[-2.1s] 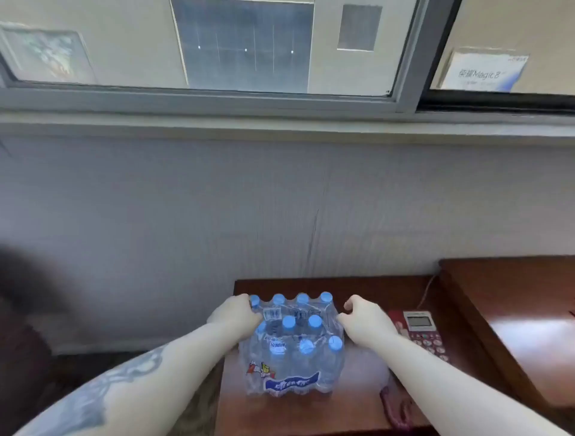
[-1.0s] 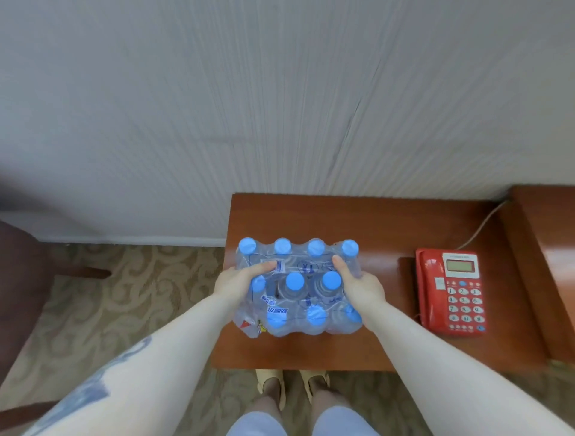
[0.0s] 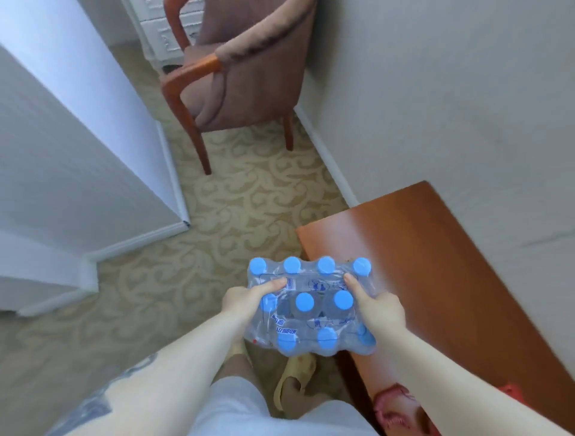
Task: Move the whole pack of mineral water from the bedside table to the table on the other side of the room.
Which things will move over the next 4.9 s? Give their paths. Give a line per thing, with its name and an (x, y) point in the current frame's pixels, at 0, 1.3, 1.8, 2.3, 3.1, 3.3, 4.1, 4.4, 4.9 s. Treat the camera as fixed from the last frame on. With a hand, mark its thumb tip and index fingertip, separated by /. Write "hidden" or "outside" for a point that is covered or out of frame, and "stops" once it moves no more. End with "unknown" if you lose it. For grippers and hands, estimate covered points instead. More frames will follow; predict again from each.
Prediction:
shrink-wrapped pack of water bottles: (310, 306) outside outside outside outside outside outside outside outside
clear water bottle with blue cap: (304, 309) outside outside outside outside outside outside outside outside
clear water bottle with blue cap: (340, 307) outside outside outside outside outside outside outside outside
left hand: (290, 282)/(275, 297) outside outside unknown
right hand: (344, 274)/(361, 309) outside outside outside outside outside outside outside outside

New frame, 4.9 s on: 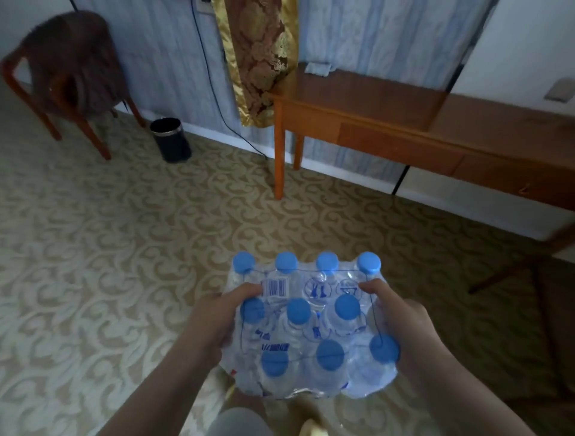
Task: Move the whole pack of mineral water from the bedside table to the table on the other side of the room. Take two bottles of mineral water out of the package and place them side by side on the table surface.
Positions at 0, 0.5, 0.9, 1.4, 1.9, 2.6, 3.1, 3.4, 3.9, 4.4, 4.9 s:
shrink-wrapped pack of water bottles: (309, 325) (289, 199) (313, 152) (314, 86) (320, 65) stops
clear water bottle with blue cap: (298, 323) (279, 176) (307, 127) (308, 62) (317, 41) (320, 39) (319, 30) (319, 43) (318, 29) (318, 23) (317, 23)
clear water bottle with blue cap: (345, 319) (305, 170) (330, 118) (325, 52) (332, 33) (333, 30) (332, 32) (332, 44) (333, 36) (329, 24) (330, 21)
left hand: (261, 289)/(247, 319) (262, 154)/(251, 156) (295, 104)/(288, 123) (297, 42)/(297, 57) (308, 29)/(305, 37) (312, 24)/(308, 37) (318, 23)/(312, 18) (327, 39)/(320, 38) (325, 19)/(315, 22) (326, 12)/(316, 15) (326, 14)/(313, 16)
right hand: (355, 286)/(358, 305) (316, 158)/(322, 186) (337, 112)/(340, 130) (334, 48)/(336, 70) (342, 33)/(345, 45) (339, 29)/(342, 46) (328, 30)/(337, 26) (326, 38)/(338, 39) (331, 28)/(338, 29) (326, 15)/(338, 16) (325, 12)/(339, 16)

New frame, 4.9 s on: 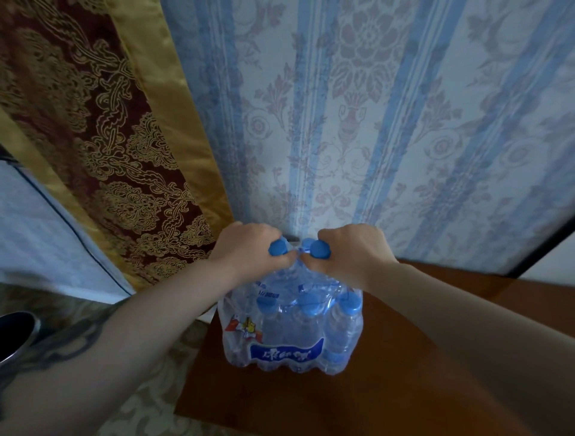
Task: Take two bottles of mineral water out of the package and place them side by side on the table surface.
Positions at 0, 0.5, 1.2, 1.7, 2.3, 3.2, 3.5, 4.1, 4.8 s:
clear water bottle with blue cap: (281, 280) (282, 277) (283, 268) (280, 230) (368, 202) (521, 337) (501, 277) (487, 242) (478, 240)
clear water bottle with blue cap: (318, 281) (320, 275) (326, 270) (329, 234) (432, 221) outside (565, 288) (515, 248) (504, 246)
left hand: (299, 249)/(265, 253) (302, 240)/(275, 246) (302, 230)/(272, 228) (304, 174)/(267, 182) (428, 131)/(365, 130) (538, 303)/(502, 292) (519, 248)/(496, 240) (501, 223)/(482, 215) (491, 228)/(473, 218)
right hand: (299, 253)/(336, 255) (307, 244)/(339, 239) (309, 242)/(337, 231) (315, 189)/(353, 192) (429, 141)/(500, 165) outside (559, 249)/outside (505, 220)/(527, 225) (500, 223)/(516, 223)

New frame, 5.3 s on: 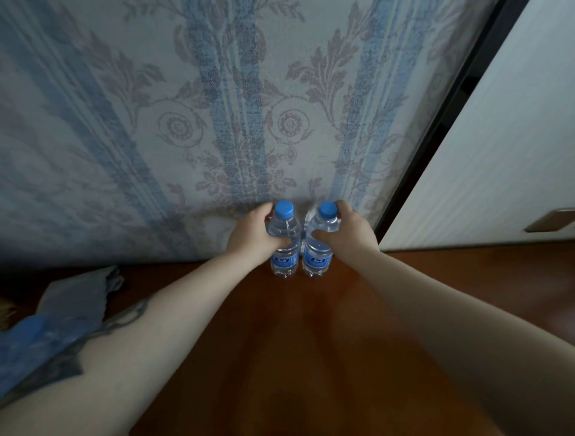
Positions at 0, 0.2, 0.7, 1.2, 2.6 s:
left hand: (293, 238)/(280, 211) (292, 243)/(279, 214) (298, 239)/(286, 208) (304, 237)/(287, 209) (302, 234)/(281, 214)

